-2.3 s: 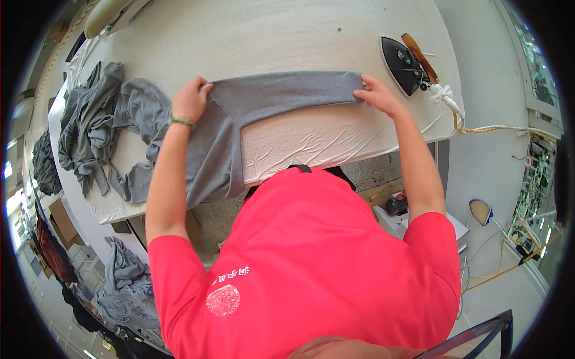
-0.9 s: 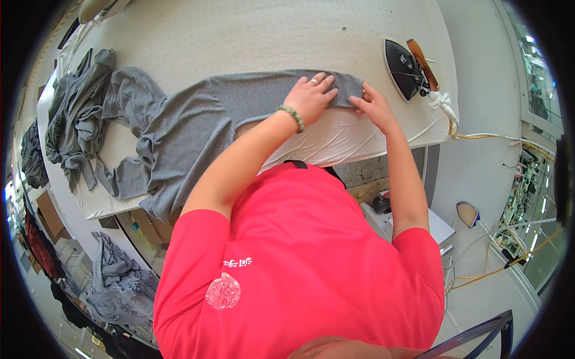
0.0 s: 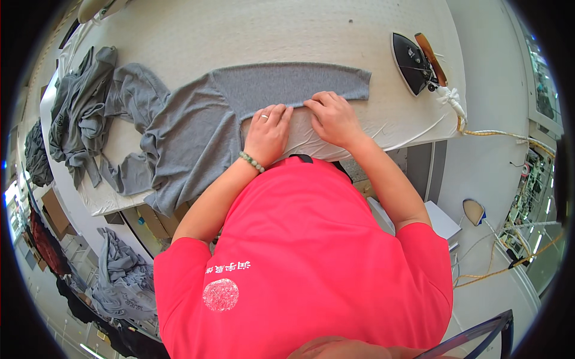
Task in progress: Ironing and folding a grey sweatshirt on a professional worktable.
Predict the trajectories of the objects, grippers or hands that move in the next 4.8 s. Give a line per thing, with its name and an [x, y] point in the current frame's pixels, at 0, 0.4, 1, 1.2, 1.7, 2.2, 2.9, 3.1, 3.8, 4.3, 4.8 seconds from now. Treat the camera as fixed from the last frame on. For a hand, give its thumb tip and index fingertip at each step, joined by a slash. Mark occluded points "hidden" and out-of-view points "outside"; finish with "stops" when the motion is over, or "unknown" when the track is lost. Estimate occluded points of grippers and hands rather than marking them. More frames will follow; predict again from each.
grey hooded sweatshirt: [198, 127] [198, 126] [195, 132] [197, 131] [189, 132] [188, 137] [196, 128] [194, 132] stops
black steam iron with wooden handle: [416, 63] [416, 63] [416, 63] [416, 63] [416, 63] [412, 63] [382, 85] [382, 98] [286, 112] [241, 93] [407, 74]
left hand: [284, 125]/[290, 109] [286, 121]/[292, 108] [352, 107]/[352, 106] [360, 112]/[358, 103] [358, 108]/[357, 99] [355, 106]/[358, 100] [357, 112]/[360, 98] [349, 110]/[349, 98] [249, 135]/[245, 123] [155, 150]/[144, 150] [154, 142]/[146, 143]
right hand: [316, 114]/[309, 104] [317, 112]/[313, 105] [360, 81]/[351, 73] [366, 82]/[357, 69] [381, 67]/[377, 48] [416, 60]/[414, 53] [390, 80]/[390, 71] [391, 94]/[393, 85] [299, 114]/[304, 99] [261, 90]/[270, 76] [414, 71]/[420, 71]

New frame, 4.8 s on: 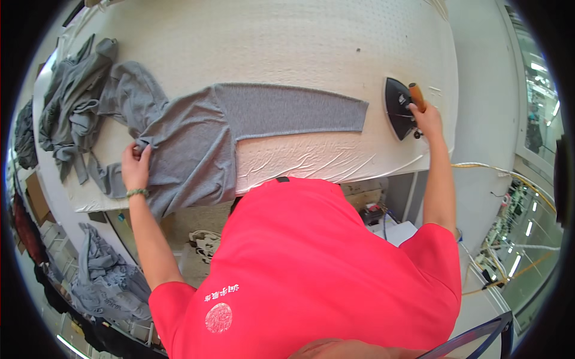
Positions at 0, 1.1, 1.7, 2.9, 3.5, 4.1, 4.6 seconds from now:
grey hooded sweatshirt: [193, 144] [273, 151] [272, 162] [257, 141] [258, 138] [255, 157] [253, 137]
black steam iron with wooden handle: [403, 107] [414, 113] stops
left hand: [147, 149]/[139, 148] [236, 200]/[224, 201] [211, 221]/[206, 218] [231, 211]/[222, 210] [237, 216]/[230, 215] [238, 249]/[232, 247] [179, 226]/[170, 221]
right hand: [410, 105]/[416, 104] [364, 126]/[362, 116] [340, 121]/[340, 116] [349, 120]/[346, 116] [343, 94]/[341, 92] [284, 91]/[284, 94] [309, 57]/[303, 56]

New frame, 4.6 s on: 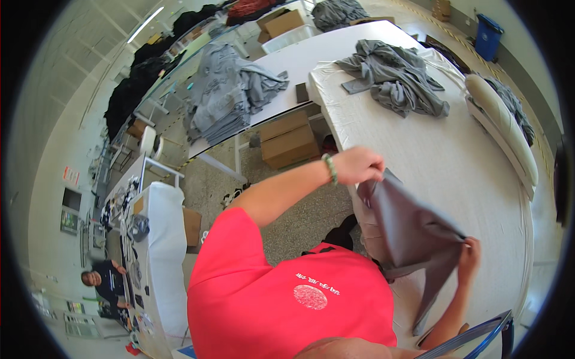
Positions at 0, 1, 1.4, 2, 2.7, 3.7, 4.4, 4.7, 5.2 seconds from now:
grey hooded sweatshirt: [415, 229] [468, 253] [496, 281] [450, 222] [437, 225] [438, 219] [429, 221] stops
left hand: [380, 179]/[378, 171] [538, 203]/[539, 201] [546, 210]/[547, 208] [473, 154]/[475, 157] [439, 216]/[441, 220] [423, 209]/[424, 206] [376, 216]/[373, 216] [354, 201]/[352, 194] [421, 157]/[421, 152]
right hand: [466, 245]/[466, 242] outside [438, 345]/[442, 349] [392, 196]/[396, 197] [379, 201]/[383, 201] [391, 236]/[396, 238] [415, 287]/[420, 292] [416, 285]/[416, 286] [410, 285]/[408, 289]

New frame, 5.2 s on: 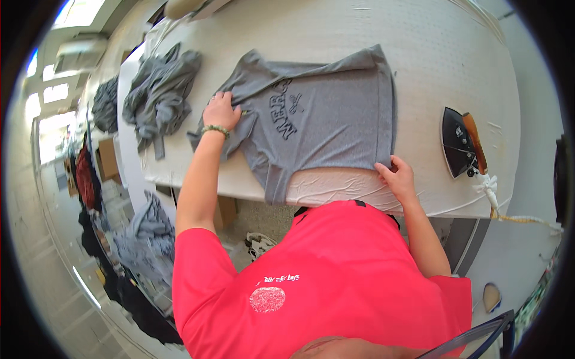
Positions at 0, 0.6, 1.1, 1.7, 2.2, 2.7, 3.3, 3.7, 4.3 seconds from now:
grey hooded sweatshirt: [310, 117] [318, 104] [335, 105] [325, 115] [314, 116] [314, 115] [328, 101] [332, 111] [331, 109]
left hand: [233, 106]/[229, 102] [337, 26]/[354, 20] [319, 42]/[327, 41] [288, 28]/[290, 28] [267, 27]/[272, 26] [264, 27]/[273, 26] [347, 10]/[347, 8] [381, 45]/[373, 41] [380, 50]/[376, 39]
right hand: [377, 165]/[383, 165] [370, 174]/[382, 173] [370, 183]/[375, 181] [373, 185]/[376, 187] [361, 185]/[366, 184] [367, 182]/[372, 180] [369, 191]/[372, 185] [372, 184]/[371, 187] [389, 135]/[398, 141]

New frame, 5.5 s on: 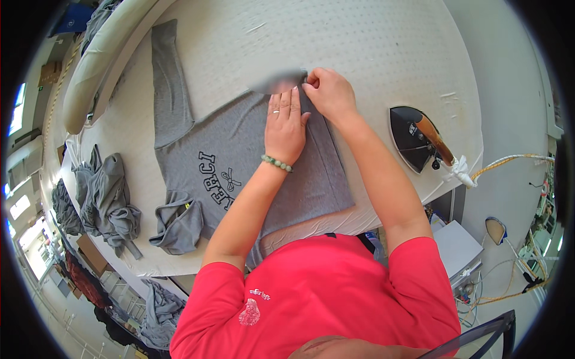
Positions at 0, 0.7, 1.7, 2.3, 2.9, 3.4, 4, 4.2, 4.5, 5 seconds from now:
grey hooded sweatshirt: [247, 162] [245, 168] [246, 151] [243, 148] [243, 154] [240, 158] [243, 169] [248, 166] [246, 177] [242, 173]
left hand: [306, 113]/[297, 88] [322, 101]/[296, 76] [351, 167]/[337, 145] [348, 154]/[325, 131] [351, 149]/[322, 124] [359, 163]/[331, 142] [359, 174]/[340, 150] [364, 175]/[349, 150] [345, 203]/[341, 184] [230, 251]/[227, 252]
right hand: [307, 83]/[314, 81] [330, 188]/[329, 187] [303, 91]/[306, 66] [316, 88]/[320, 78] [357, 136]/[341, 145] [343, 117]/[335, 133] [301, 70]/[301, 53] [294, 102]/[291, 73] [304, 145]/[302, 112] [327, 192]/[318, 168]

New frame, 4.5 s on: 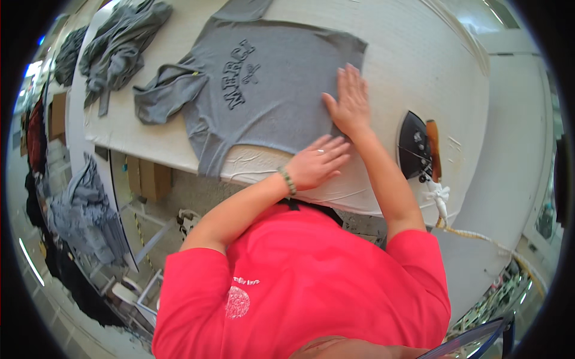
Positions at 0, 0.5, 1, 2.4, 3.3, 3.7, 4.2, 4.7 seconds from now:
grey hooded sweatshirt: [265, 85] [266, 79] [256, 73] [239, 75] [269, 84] [262, 81] [266, 84] [255, 72]
left hand: [331, 163]/[339, 143] [192, 149]/[187, 151] [202, 130]/[204, 135] [200, 133]/[193, 118] [234, 147]/[236, 141] [233, 144]/[237, 136] [195, 47]/[196, 50] [203, 55]/[204, 58]
right hand: [329, 94]/[347, 69] [321, 144]/[330, 116] [203, 134]/[193, 130] [199, 104]/[191, 98] [334, 154]/[337, 161] [340, 147]/[353, 138] [246, 51]/[247, 46] [230, 20]/[228, 21]

